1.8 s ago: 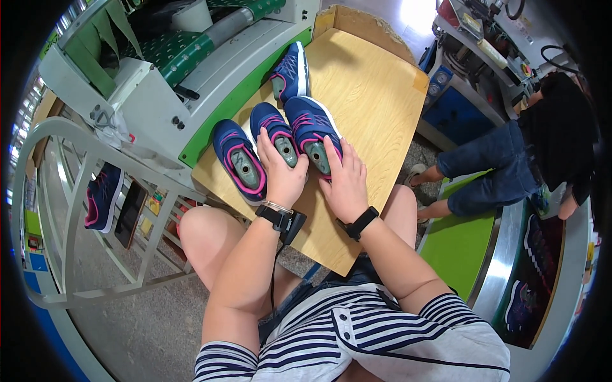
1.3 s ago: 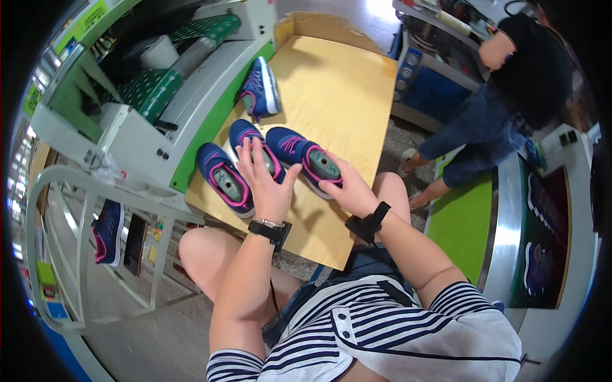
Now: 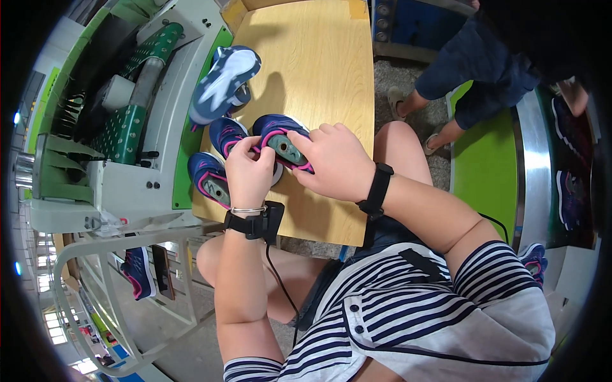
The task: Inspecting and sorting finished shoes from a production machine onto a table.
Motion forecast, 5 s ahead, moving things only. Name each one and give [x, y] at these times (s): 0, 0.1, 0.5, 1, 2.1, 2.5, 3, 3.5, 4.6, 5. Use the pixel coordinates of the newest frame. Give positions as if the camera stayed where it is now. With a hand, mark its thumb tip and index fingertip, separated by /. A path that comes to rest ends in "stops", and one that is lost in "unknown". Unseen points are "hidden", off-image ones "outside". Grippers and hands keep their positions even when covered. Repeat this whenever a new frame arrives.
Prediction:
navy and pink sneaker: [209, 179] [209, 179] [209, 179] [209, 179] [209, 179] [219, 184] [248, 191] [112, 124] [119, 127] [100, 125]
navy and pink sneaker: [230, 138] [230, 138] [242, 151] [264, 170] [89, 133] [89, 133] [89, 133] [89, 133] [89, 133] hidden
navy and pink sneaker: [283, 140] [283, 140] [293, 139] [327, 110] [153, 65] [119, 63] stops
navy and pink sneaker: [225, 84] [225, 84] [225, 84] [225, 84] [275, 110] [282, 136] [270, 158] [283, 162] [128, 44] [128, 44]
navy and pink sneaker: hidden hidden hidden hidden hidden [290, 75] [290, 75] [290, 75] [290, 75] [325, 83]
left hand: [264, 147]/[261, 140] [263, 148]/[263, 141] [263, 147]/[242, 136] [249, 172]/[236, 158] [213, 199]/[202, 202] [243, 195]/[203, 191] [272, 203]/[226, 194] [117, 120]/[85, 135] [111, 107]/[82, 134] [213, 74]/[169, 76]
right hand: [303, 169]/[296, 136] [303, 166]/[296, 135] [321, 153]/[315, 127] [374, 95]/[357, 83] [293, 148]/[281, 128] [319, 169]/[319, 110] [302, 187]/[297, 143] [322, 194]/[314, 145] [202, 50]/[196, 30] [324, 69]/[321, 60]

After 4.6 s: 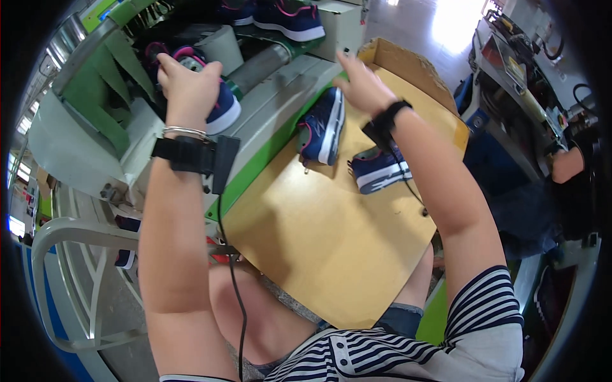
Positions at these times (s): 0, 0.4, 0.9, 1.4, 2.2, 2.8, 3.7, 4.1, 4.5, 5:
navy and pink sneaker: [206, 91] [193, 78] [193, 78] [193, 78] [193, 78] [193, 78] [193, 78] hidden hidden hidden
navy and pink sneaker: [321, 127] [321, 127] [347, 180] [347, 235] [262, 209] [223, 105] [193, 88] stops
navy and pink sneaker: [381, 169] [413, 199] [408, 215] [386, 238] [393, 256] [413, 199] [282, 20] stops
navy and pink sneaker: hidden hidden hidden [333, 146] [333, 146] [333, 146] [345, 140] [338, 239] [390, 262] [427, 196]
left hand: [214, 63]/[157, 58] [342, 126]/[297, 86] [326, 215]/[352, 174] [352, 270]/[326, 230] [251, 237]/[227, 170] [246, 82]/[191, 49] [278, 127]/[199, 71] [331, 266]/[333, 250] [315, 221]/[308, 211] [336, 169]/[328, 173]
right hand: [335, 82]/[342, 55] [420, 187]/[421, 174] [412, 210]/[409, 199] [369, 269]/[398, 226] [390, 289]/[411, 254] [432, 218]/[439, 194] [333, 182]/[340, 137] [349, 278]/[367, 228] [424, 276]/[427, 246] [419, 219]/[440, 199]

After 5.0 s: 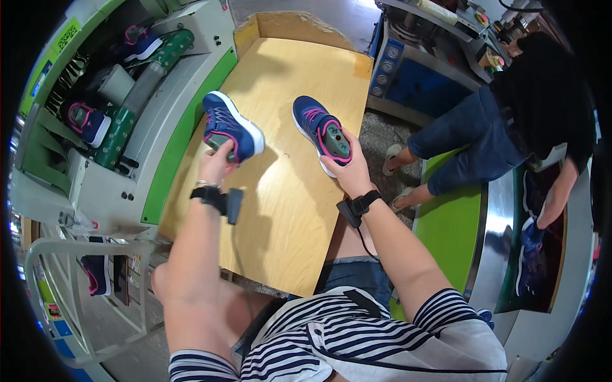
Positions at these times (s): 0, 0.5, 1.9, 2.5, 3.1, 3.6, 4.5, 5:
navy and pink sneaker: [322, 132] [297, 168] [291, 175] [111, 47] [78, 93] stops
navy and pink sneaker: [231, 127] [253, 198] [84, 131] [74, 142] stops
navy and pink sneaker: hidden hidden [306, 87] [306, 87] [208, 160] [273, 198] [251, 207] [248, 211]
left hand: [227, 143]/[226, 150] [266, 231]/[235, 210] [126, 101]/[78, 118] [129, 143]/[106, 148] [170, 188]/[173, 180] [230, 182]/[215, 171] [261, 210]/[257, 195] [260, 210]/[257, 196]
right hand: [321, 157]/[340, 129] [303, 204]/[320, 169] [329, 192]/[326, 176] [139, 29]/[152, 11] [216, 153]/[209, 126] [264, 240]/[271, 213] [263, 237]/[264, 204] [262, 239]/[263, 206]

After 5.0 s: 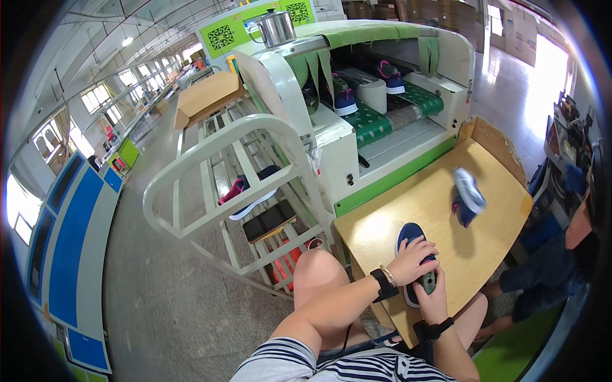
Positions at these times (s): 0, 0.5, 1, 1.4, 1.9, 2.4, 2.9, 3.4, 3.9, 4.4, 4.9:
navy and pink sneaker: [415, 262] [410, 260] [396, 256] [401, 254] [396, 275] [403, 254] [390, 113] [350, 101] stops
navy and pink sneaker: [467, 196] [467, 196] [467, 196] [391, 195] [423, 200] [440, 270] [447, 98] [408, 83] stops
navy and pink sneaker: hidden hidden hidden hidden hidden hidden [541, 208] [541, 208] [421, 241] [449, 253] [433, 272]
left hand: [434, 265]/[434, 255] [430, 259]/[429, 250] [411, 243]/[396, 230] [409, 284]/[393, 251] [392, 292]/[389, 256] [413, 285]/[395, 250] [402, 133]/[363, 104] [411, 205]/[393, 192] [397, 250]/[395, 244] [419, 256]/[422, 252] [415, 258]/[419, 255]
right hand: [418, 285]/[434, 264] [415, 283]/[430, 261] [412, 278]/[414, 258] [373, 198]/[379, 186] [426, 207]/[425, 185] [438, 298]/[459, 272] [463, 106]/[470, 99] [424, 185]/[421, 161] [413, 256]/[429, 236] [445, 262]/[460, 235] [428, 287]/[438, 271]

